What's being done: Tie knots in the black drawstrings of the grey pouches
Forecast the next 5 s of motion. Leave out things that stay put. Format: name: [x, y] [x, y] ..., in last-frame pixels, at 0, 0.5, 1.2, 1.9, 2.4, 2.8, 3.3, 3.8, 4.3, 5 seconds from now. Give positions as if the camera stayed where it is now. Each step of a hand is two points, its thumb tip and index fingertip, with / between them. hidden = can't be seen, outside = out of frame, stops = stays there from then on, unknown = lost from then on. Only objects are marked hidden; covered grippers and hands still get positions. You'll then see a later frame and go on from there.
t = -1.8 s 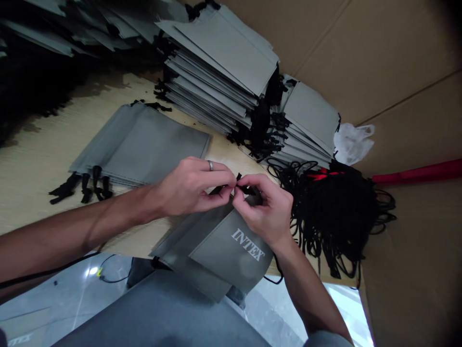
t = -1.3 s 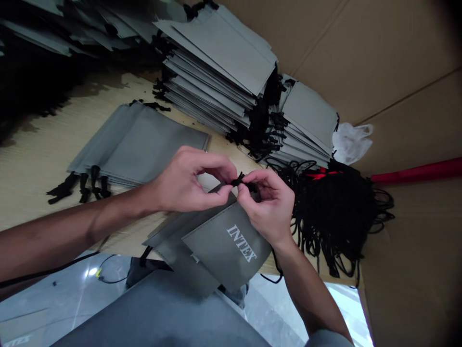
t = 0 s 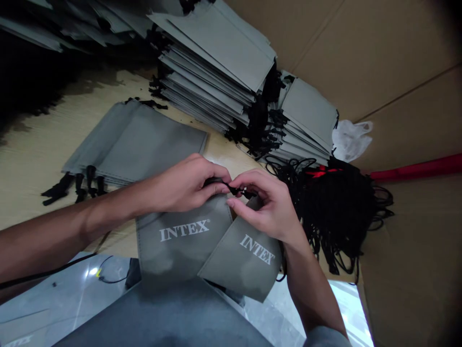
grey INTEX drawstring pouch: [180, 236] [181, 235] [179, 233] [180, 233] [180, 232] [179, 232] [177, 231] [177, 234] [173, 241] [170, 246]
grey INTEX drawstring pouch: [245, 255] [244, 247] [247, 250] [246, 257] [245, 248] [240, 248] [243, 245] [241, 247] [239, 247] [237, 249]
left hand: [227, 189]/[230, 195] [225, 190]/[225, 197] [227, 184]/[221, 190] [224, 185]/[218, 193] [230, 191]/[232, 183] [230, 192]/[233, 187] [226, 182]/[224, 186] [225, 185]/[224, 192] [221, 191]/[221, 197] [212, 196]/[210, 199]
right hand: [231, 198]/[231, 188] [235, 196]/[237, 192] [243, 190]/[244, 183] [235, 193]/[240, 188] [237, 190]/[240, 185] [234, 192]/[237, 187] [242, 186]/[245, 184] [229, 198]/[232, 184] [229, 196]/[230, 190] [232, 198]/[232, 196]

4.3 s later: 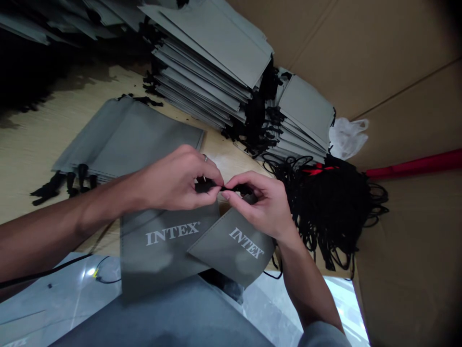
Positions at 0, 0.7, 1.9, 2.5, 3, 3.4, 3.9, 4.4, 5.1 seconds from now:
grey INTEX drawstring pouch: [168, 240] [165, 245] [160, 246] [177, 243] [176, 242] [172, 246] [169, 253] [165, 249] [172, 230]
grey INTEX drawstring pouch: [235, 246] [234, 248] [242, 253] [237, 241] [238, 240] [236, 242] [238, 244] [229, 247] [247, 246]
left hand: [217, 189]/[218, 195] [208, 195]/[206, 197] [218, 194]/[222, 200] [233, 184]/[234, 179] [231, 181]/[232, 180] [226, 185]/[228, 190] [222, 186]/[221, 194] [227, 187]/[229, 185] [220, 190]/[218, 203]
right hand: [226, 194]/[226, 188] [229, 197]/[228, 194] [228, 201]/[234, 194] [233, 186]/[244, 180] [239, 185]/[236, 180] [236, 187]/[233, 184] [234, 191]/[228, 188] [236, 183]/[236, 180] [235, 201]/[234, 196]

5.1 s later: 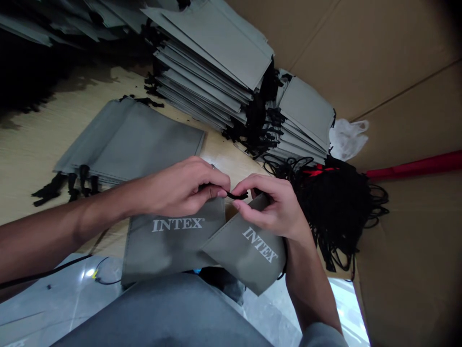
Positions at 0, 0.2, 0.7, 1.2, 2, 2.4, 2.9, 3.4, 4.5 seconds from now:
grey INTEX drawstring pouch: [173, 231] [171, 231] [172, 227] [170, 228] [171, 230] [173, 234] [172, 234] [168, 240] hidden
grey INTEX drawstring pouch: [248, 247] [246, 245] [250, 246] [239, 248] [238, 237] [235, 241] [236, 240] [236, 243] [225, 239]
left hand: [221, 191]/[219, 204] [219, 199]/[210, 210] [217, 190]/[221, 194] [229, 190]/[237, 184] [231, 180]/[231, 178] [234, 183]/[234, 180] [230, 183]/[235, 180] [224, 189]/[224, 194] unknown
right hand: [236, 202]/[235, 197] [238, 205]/[239, 203] [241, 195]/[244, 183] [238, 191]/[240, 177] [242, 188]/[253, 189] [238, 185]/[236, 180] [243, 183]/[238, 180] [237, 190]/[232, 188] [246, 181]/[246, 177]

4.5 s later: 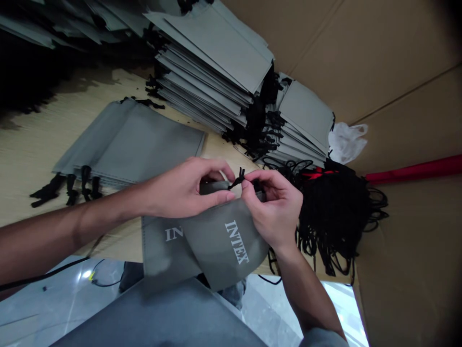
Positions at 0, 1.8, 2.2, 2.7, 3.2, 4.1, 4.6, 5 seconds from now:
grey INTEX drawstring pouch: [224, 242] [241, 255] [238, 247] [236, 252] [241, 246] stops
right hand: [246, 183]/[246, 180] [239, 192]/[240, 189] [241, 194]/[242, 190] [249, 193]/[239, 177] [239, 195]/[252, 186] [237, 193]/[249, 196] [236, 197]/[232, 190] [233, 197]/[233, 192]

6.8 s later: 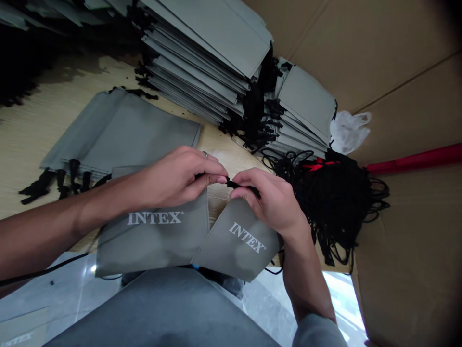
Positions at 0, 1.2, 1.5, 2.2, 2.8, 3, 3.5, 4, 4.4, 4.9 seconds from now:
grey INTEX drawstring pouch: [154, 223] [162, 234] [160, 237] [161, 242] [170, 245] [164, 245] [164, 242] [167, 246] [175, 243] [164, 239]
grey INTEX drawstring pouch: [239, 239] [240, 241] [239, 243] [242, 265] [243, 292] [232, 281] [249, 282] [320, 258] [285, 274] [244, 259]
left hand: [220, 177]/[222, 190] [221, 181]/[223, 191] [219, 190]/[219, 190] [216, 189]/[202, 203] [216, 185]/[199, 197] [217, 188]/[200, 199] [216, 183]/[205, 196] [218, 181]/[212, 201] [219, 185]/[205, 211] [222, 180]/[210, 191]
right hand: [230, 191]/[234, 187] [233, 184]/[233, 183] [222, 192]/[224, 182] [222, 203]/[227, 194] [222, 204]/[230, 186] [217, 201]/[224, 186] [232, 197]/[226, 187] [251, 166]/[231, 186] [232, 185]/[235, 200] [229, 182]/[232, 172]

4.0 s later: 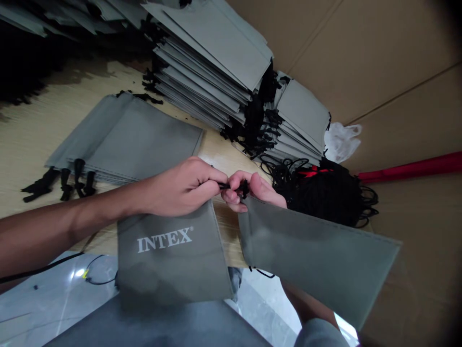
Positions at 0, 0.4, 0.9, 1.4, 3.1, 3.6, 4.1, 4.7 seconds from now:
grey INTEX drawstring pouch: [170, 246] [179, 243] [166, 240] [164, 233] [286, 229] [216, 251] [204, 251] [193, 243]
grey INTEX drawstring pouch: [314, 258] [283, 273] [243, 260] [240, 255] hidden [273, 275] [257, 269] [254, 241]
left hand: [220, 185]/[214, 204] [221, 189]/[208, 213] [223, 184]/[211, 194] [232, 179]/[232, 181] [232, 186]/[218, 197] [228, 213]/[220, 212] [231, 184]/[229, 187] [232, 179]/[231, 179]
right hand: [253, 172]/[232, 190] [235, 189]/[236, 203] [230, 186]/[233, 176] [237, 181]/[237, 174] unknown

